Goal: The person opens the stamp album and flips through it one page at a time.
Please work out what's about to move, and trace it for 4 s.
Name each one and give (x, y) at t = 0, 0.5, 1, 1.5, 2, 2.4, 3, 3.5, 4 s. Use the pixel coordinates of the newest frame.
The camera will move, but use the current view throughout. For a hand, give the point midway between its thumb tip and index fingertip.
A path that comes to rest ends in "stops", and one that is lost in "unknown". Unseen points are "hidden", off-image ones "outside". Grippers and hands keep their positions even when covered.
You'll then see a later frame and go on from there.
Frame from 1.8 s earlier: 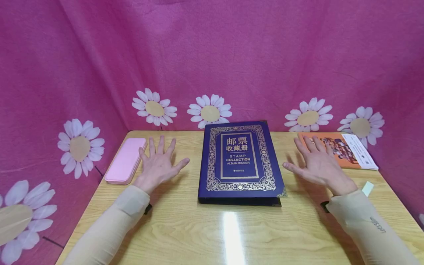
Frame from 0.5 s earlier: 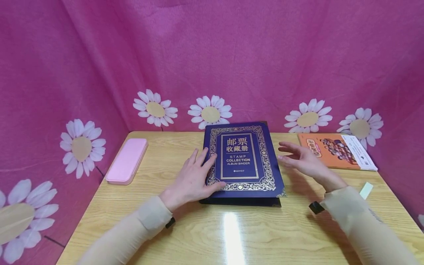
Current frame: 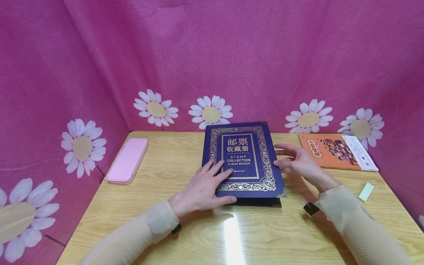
navy stamp album binder: (240, 161) (242, 161) (244, 157) (235, 152) (228, 152) (223, 156) (204, 164) (203, 164) (213, 167)
black stamp page: hidden hidden hidden (247, 166) (247, 166) (247, 166) (247, 166) (247, 166) (258, 167)
left hand: (236, 181) (238, 184) (240, 182) (245, 167) (248, 153) (236, 150) (193, 137) (170, 130) (152, 146)
right hand: (274, 152) (275, 154) (279, 146) (259, 124) (242, 118) (250, 134) (254, 166) (257, 172) (268, 174)

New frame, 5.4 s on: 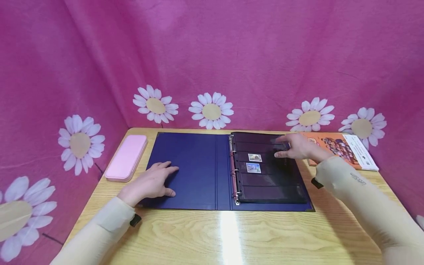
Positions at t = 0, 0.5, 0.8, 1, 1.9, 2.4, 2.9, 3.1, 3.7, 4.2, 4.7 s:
black stamp page: (268, 167) (268, 167) (268, 167) (268, 167) (268, 165) (271, 159) (267, 152) (263, 149) (251, 145) (245, 134) (233, 144)
right hand: (275, 148) (274, 138) (272, 138) (271, 137) (283, 145) (289, 141) (281, 127) (274, 121) (255, 119) (252, 116) (269, 133)

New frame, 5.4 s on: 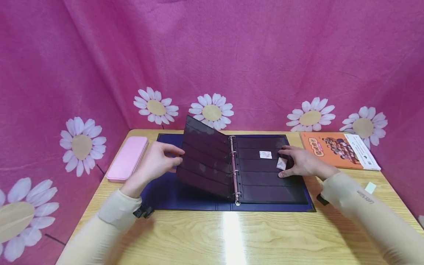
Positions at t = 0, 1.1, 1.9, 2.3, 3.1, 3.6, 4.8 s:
black stamp page: (207, 160) (199, 167) stops
left hand: (188, 156) (186, 171) (216, 171) (214, 175) unknown
right hand: (278, 162) (278, 157) (278, 144) (277, 138) (275, 133) (284, 139) (289, 148)

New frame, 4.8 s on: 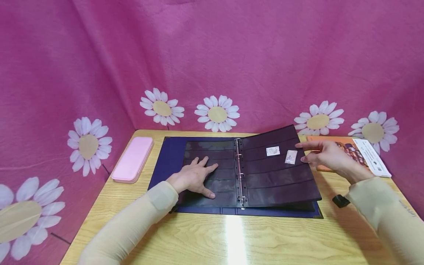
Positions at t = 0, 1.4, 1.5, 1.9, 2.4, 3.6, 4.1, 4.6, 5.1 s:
black stamp page: (277, 166) (267, 154) (266, 154) (261, 144) (259, 144) (230, 155) (210, 162) (208, 172) (210, 173)
left hand: (219, 178) (258, 163) (271, 165) (284, 162) (275, 160) (231, 144) (191, 160) (185, 180) (190, 177)
right hand: (296, 152) (269, 123) (267, 123) (265, 122) (280, 121) (285, 170) stops

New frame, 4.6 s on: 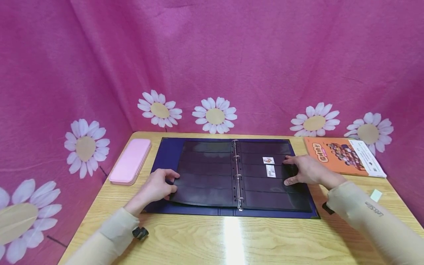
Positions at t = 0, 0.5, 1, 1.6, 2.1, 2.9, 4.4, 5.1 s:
black stamp page: (272, 175) (272, 175) (272, 175) (272, 175) (273, 175) (273, 174) (271, 157) (260, 153)
left hand: (183, 181) (187, 178) (219, 179) (220, 184) stops
right hand: (282, 171) (282, 170) (280, 149) (279, 147) (280, 144) (285, 147) (289, 134) (271, 133)

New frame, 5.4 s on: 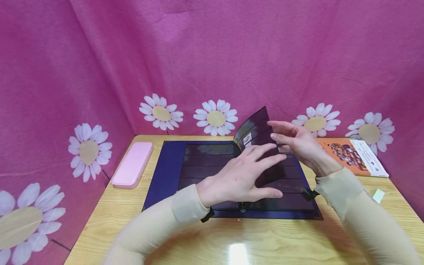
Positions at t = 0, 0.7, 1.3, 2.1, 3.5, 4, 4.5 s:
black stamp page: (258, 146) (242, 148) (223, 159) (207, 177) stops
black stamp page: (290, 188) (290, 188) (290, 188) (290, 188) (290, 188) (274, 177) (275, 178)
left hand: (280, 173) (258, 162) (211, 162) (187, 188) (209, 188) stops
right hand: (269, 130) (278, 144) (283, 167) (283, 167) (280, 149) (280, 148) (286, 151)

